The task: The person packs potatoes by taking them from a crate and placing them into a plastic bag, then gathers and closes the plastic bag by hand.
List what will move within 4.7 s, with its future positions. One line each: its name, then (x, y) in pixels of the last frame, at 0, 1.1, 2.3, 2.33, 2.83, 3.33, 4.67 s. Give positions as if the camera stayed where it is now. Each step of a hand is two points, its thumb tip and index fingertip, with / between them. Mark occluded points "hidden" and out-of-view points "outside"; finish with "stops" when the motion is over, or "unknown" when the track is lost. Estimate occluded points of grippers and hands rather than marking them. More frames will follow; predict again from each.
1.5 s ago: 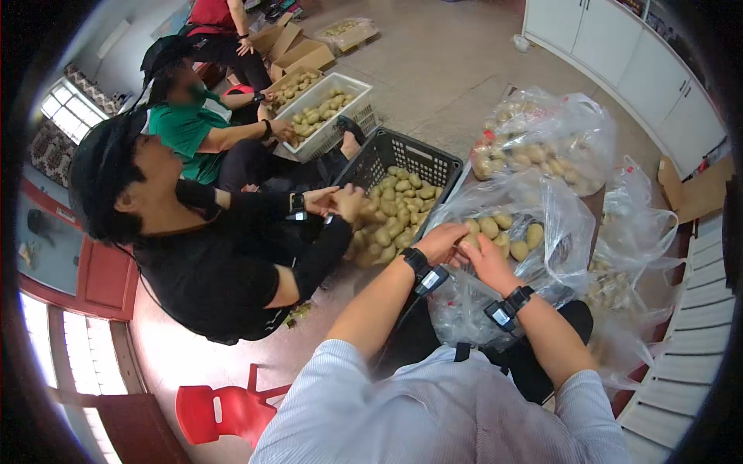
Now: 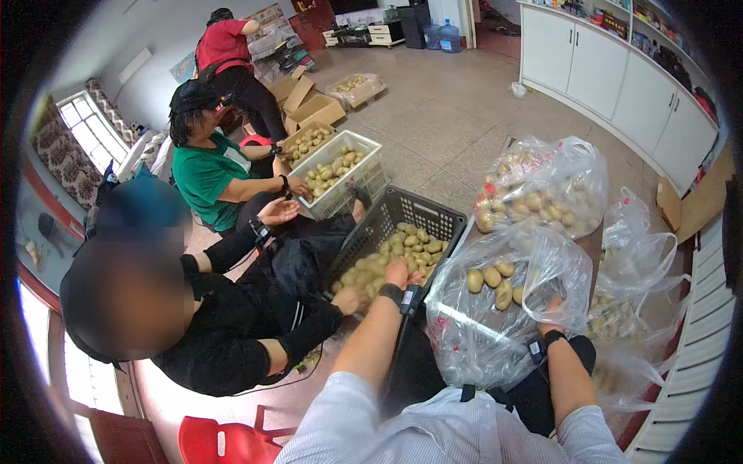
left hand: (410, 258)/(412, 259) (410, 277)/(401, 275) (404, 275)/(397, 277) (403, 275)/(397, 278) (425, 264)/(426, 264) (453, 268)/(455, 275) (417, 268)/(409, 269)
right hand: (542, 307)/(549, 303) (542, 304)/(548, 301) (523, 310)/(528, 301) (522, 310)/(527, 301) (502, 303)/(503, 313) (472, 285)/(473, 295) (510, 293)/(511, 280)

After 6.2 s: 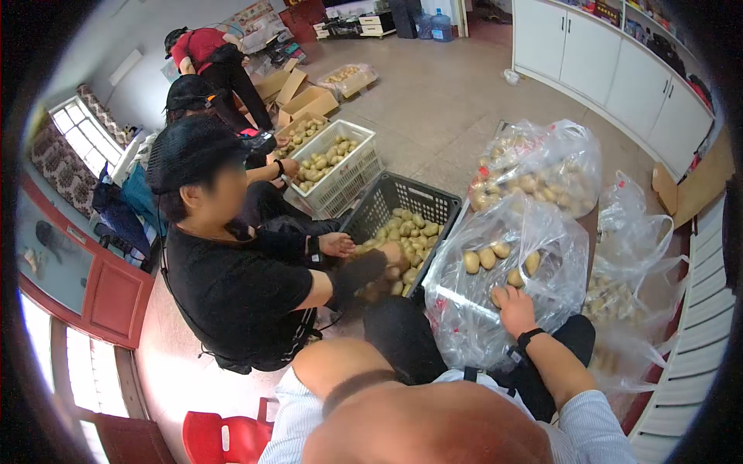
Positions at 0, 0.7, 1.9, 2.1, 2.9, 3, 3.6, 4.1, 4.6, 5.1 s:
yellow potato: (499, 296) (498, 298) (476, 299) (473, 302) (419, 241) (414, 240) (405, 245) (397, 249) hidden hidden
right hand: (507, 304)/(499, 290) (501, 313)/(499, 291) (483, 293)/(476, 298) (480, 288)/(474, 299) (509, 289)/(514, 275) (511, 290)/(516, 272) (516, 287)/(515, 270) (515, 287)/(514, 272) (514, 288)/(512, 273) (513, 293)/(511, 279)

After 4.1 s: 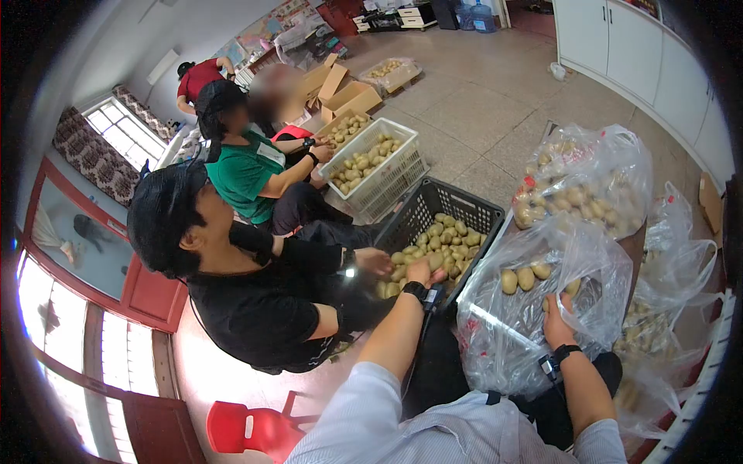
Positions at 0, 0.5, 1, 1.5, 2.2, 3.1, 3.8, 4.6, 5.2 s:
yellow potato: (548, 304) (545, 306) (544, 311) (543, 310) (495, 300) (457, 266) hidden hidden hidden
left hand: (428, 256)/(434, 253) (428, 270)/(421, 269) (435, 273)/(423, 274) (463, 261)/(466, 265) (493, 279)/(493, 287) (453, 252)/(459, 253) (426, 253)/(433, 254) (427, 254)/(432, 257) (424, 256)/(429, 259)
right hand: (550, 315)/(551, 299) (548, 316)/(548, 300) (547, 321)/(547, 306) (541, 318)/(547, 301) (505, 293)/(496, 299) (519, 313)/(523, 298) (520, 301)/(520, 277) (510, 289)/(505, 276) (517, 305)/(514, 288)

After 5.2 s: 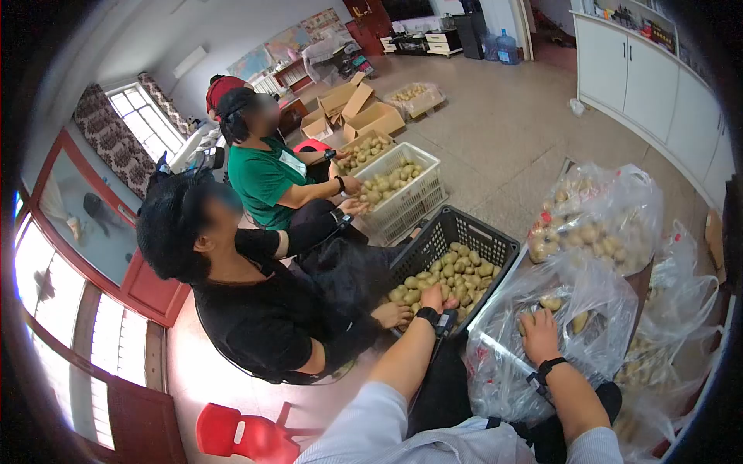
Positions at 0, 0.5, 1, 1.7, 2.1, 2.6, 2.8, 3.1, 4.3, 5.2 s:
yellow potato: (524, 325) hidden hidden (536, 354) (524, 349) (507, 319) (495, 309) (486, 314) hidden hidden
yellow potato: hidden hidden (555, 334) (556, 335) (556, 335) (556, 335) (556, 335) (556, 335) (544, 338) (493, 316)
left hand: (439, 283)/(444, 285) (443, 293)/(437, 290) (435, 304)/(429, 301) (447, 282)/(449, 283) (442, 284)/(445, 286) (478, 293)/(480, 298) (486, 295)/(489, 302) (486, 295)/(491, 305) (447, 302)/(441, 302) (494, 297)/(497, 308)
right hand: (527, 336)/(526, 319) (537, 352)/(538, 335) (540, 359)/(538, 348) (532, 361)/(538, 341) (517, 356)/(526, 338) (504, 322)/(506, 319) (494, 314)/(497, 314) (495, 314)/(496, 310) (541, 345)/(546, 330) (498, 315)/(500, 314)

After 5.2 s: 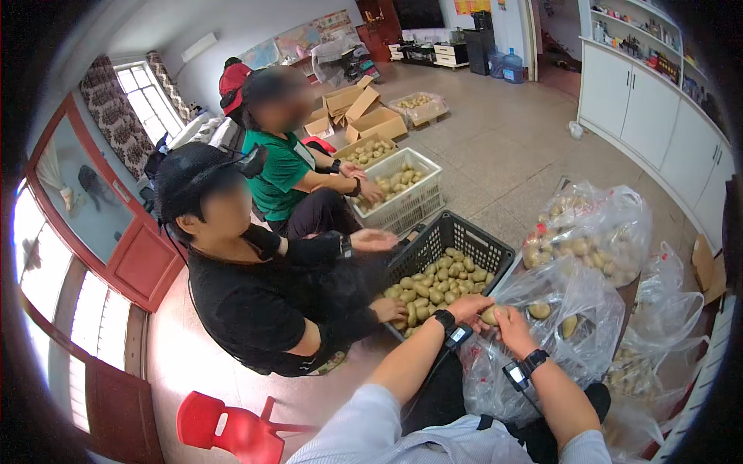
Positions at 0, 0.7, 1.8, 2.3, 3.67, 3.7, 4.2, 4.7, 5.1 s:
yellow potato: (539, 311) (536, 309) (537, 329) (537, 339) hidden hidden hidden hidden hidden
left hand: (493, 296)/(494, 308) (456, 286)/(461, 287) (442, 307)/(435, 303) (453, 291)/(451, 294) (456, 284)/(461, 287) (454, 284)/(458, 286) (447, 304)/(438, 295) (442, 304)/(436, 299) (436, 307)/(421, 304)
right hand: (497, 313)/(498, 313) (532, 325)/(539, 310) (538, 340)/(543, 325) (534, 349)/(543, 333) (543, 328)/(550, 317) (545, 329)/(553, 316) (565, 329)/(571, 314) (566, 333)/(569, 322) (556, 331)/(565, 318)

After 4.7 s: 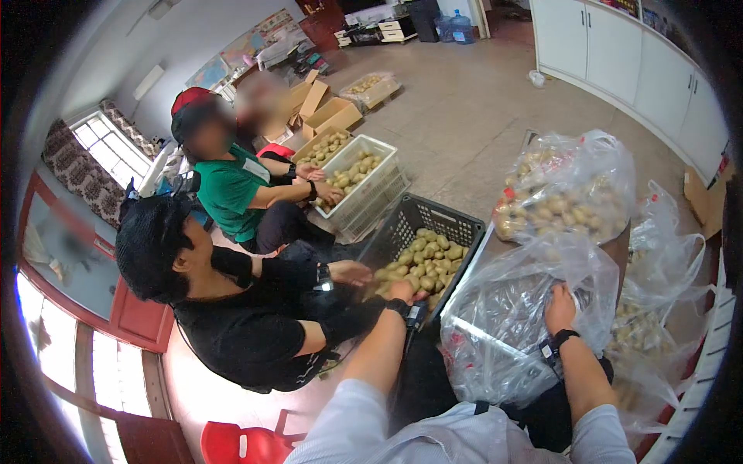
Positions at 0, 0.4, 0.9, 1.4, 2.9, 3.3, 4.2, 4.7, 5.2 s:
clear plastic bag with red print: (526, 319) (526, 319) (526, 319) (526, 319) (530, 316) (494, 251) (376, 232) (313, 188) (321, 213)
yellow potato: (549, 297) (546, 298) (506, 304) (450, 292) hidden hidden hidden hidden hidden
left hand: (416, 292)/(410, 288) (411, 296)/(396, 296) (436, 272)/(438, 275) (445, 278)/(450, 281) (495, 298)/(495, 301) (496, 292)/(484, 258) (370, 231)/(382, 227) (332, 223)/(325, 213) (331, 229)/(324, 220)
right hand: (554, 303)/(555, 290) (540, 304)/(549, 289) (504, 307)/(508, 295) (481, 306)/(482, 298) (566, 318)/(564, 302) (523, 282)/(518, 255) (500, 345)/(502, 317) (525, 333)/(529, 306) (582, 196)/(592, 170)

